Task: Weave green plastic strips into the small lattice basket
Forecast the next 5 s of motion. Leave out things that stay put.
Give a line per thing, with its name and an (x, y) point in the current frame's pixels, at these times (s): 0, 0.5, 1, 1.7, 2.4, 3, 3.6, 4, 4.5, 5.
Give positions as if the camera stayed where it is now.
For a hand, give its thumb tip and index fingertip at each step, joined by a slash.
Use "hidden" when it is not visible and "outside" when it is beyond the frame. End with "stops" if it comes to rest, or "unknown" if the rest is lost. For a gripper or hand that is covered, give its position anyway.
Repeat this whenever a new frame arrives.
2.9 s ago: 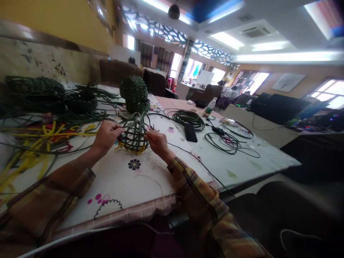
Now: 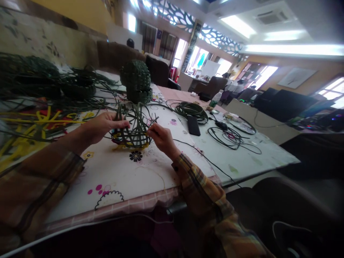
small green lattice basket: (132, 133) (132, 134) (129, 133) (129, 133) (136, 130) (145, 123) (145, 111) (146, 113) (146, 119) (146, 124)
left hand: (131, 124)/(127, 127) (139, 128)/(134, 128) (134, 129)/(125, 128) unknown
right hand: (146, 131)/(150, 136) (143, 133)/(148, 138) (146, 136)/(147, 137) (143, 137)/(144, 139) (150, 126)/(149, 128) (162, 118)/(162, 122) (163, 106)/(166, 111) (162, 110)/(166, 117) (162, 116)/(167, 122) (161, 120)/(166, 126)

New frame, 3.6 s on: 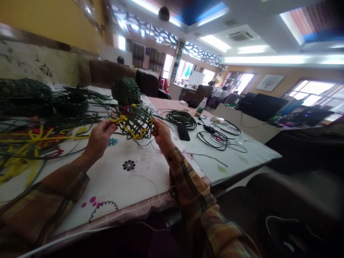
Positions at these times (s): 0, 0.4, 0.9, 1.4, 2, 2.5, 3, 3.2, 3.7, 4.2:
small green lattice basket: (135, 123) (136, 124) (136, 130) (137, 134) (137, 135) (141, 130) (133, 139) (131, 141) (130, 138) (124, 152)
left hand: (119, 125)/(116, 121) (123, 130)/(116, 124) (122, 131)/(118, 128) (126, 138)/(123, 137) (127, 137)/(119, 148) (117, 133)/(118, 130) (120, 134)/(119, 132) (119, 133)/(119, 133) (117, 135)/(116, 136) (111, 161)/(113, 160)
right hand: (151, 117)/(154, 121) (151, 121)/(155, 126) (151, 126)/(156, 131) (151, 130)/(156, 135) (150, 131)/(156, 137) (157, 127)/(159, 131) (148, 133)/(147, 136) (145, 136)/(144, 139) (139, 143)/(141, 147) (132, 173)/(139, 178)

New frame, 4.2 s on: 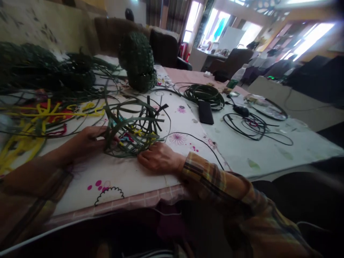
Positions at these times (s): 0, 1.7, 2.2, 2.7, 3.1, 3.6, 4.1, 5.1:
right hand: (140, 159)/(147, 166) (142, 155)/(144, 160) (143, 153)/(144, 157) stops

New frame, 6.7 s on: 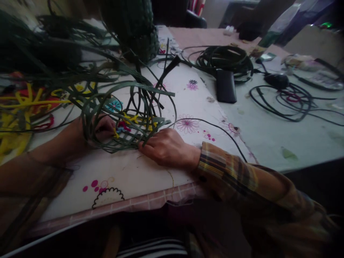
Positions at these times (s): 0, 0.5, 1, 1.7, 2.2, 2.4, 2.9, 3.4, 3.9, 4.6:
small green lattice basket: (127, 124) (127, 128) (128, 125) (139, 101) (135, 107) (136, 107) (137, 108) (138, 109) (138, 111) (141, 113)
right hand: (143, 146)/(145, 150) (143, 146)/(145, 151) (142, 146)/(146, 150) (151, 112)/(154, 119) (153, 103)/(157, 108) (152, 103)/(156, 108) (158, 100)/(165, 107) (157, 101)/(165, 108) (158, 101)/(164, 108) (158, 101)/(162, 109)

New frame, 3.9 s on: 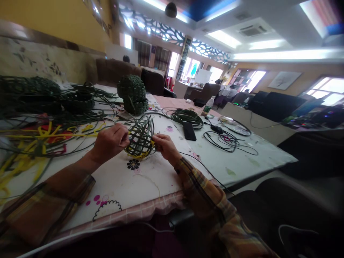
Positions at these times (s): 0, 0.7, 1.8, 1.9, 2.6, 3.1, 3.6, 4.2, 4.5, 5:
left hand: (127, 138)/(127, 139) (133, 139)/(135, 140) (125, 133)/(124, 134) (124, 135)/(123, 134) (126, 134)/(124, 134) (125, 141)/(125, 139) (127, 134)/(126, 134) (128, 139)/(125, 138) (130, 135)/(128, 136) (128, 140)/(126, 138)
right hand: (152, 136)/(154, 141) (152, 136)/(153, 141) (146, 143)/(147, 147) (147, 142)/(147, 146) (148, 141)/(148, 144) (150, 139)/(150, 144) (148, 140)/(148, 144) (151, 138)/(151, 143) stops

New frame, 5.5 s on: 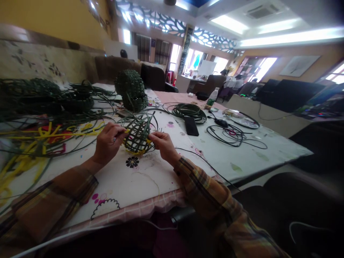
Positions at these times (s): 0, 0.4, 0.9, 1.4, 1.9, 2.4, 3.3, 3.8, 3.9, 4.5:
small green lattice basket: (138, 137) (137, 138) (136, 139) (136, 140) (135, 141) (135, 144) (136, 138) (145, 131) (144, 132) (137, 140)
short yellow tie strip: (127, 131) hidden hidden hidden (124, 139) (123, 143) (106, 129) (72, 107) hidden hidden
left hand: (127, 133)/(126, 134) (128, 133)/(130, 136) (126, 135)/(130, 137) (126, 134)/(128, 134) (126, 141)/(127, 137) (127, 137)/(126, 141) (117, 123)/(109, 127) (81, 107)/(72, 120) unknown
right hand: (147, 135)/(149, 139) (146, 137)/(148, 141) (147, 135)/(149, 140) (146, 136)/(148, 141) (147, 136)/(148, 142) (148, 134)/(150, 140) (151, 130)/(155, 137) (161, 124)/(165, 130) (162, 123)/(165, 129) (148, 128)/(149, 135)

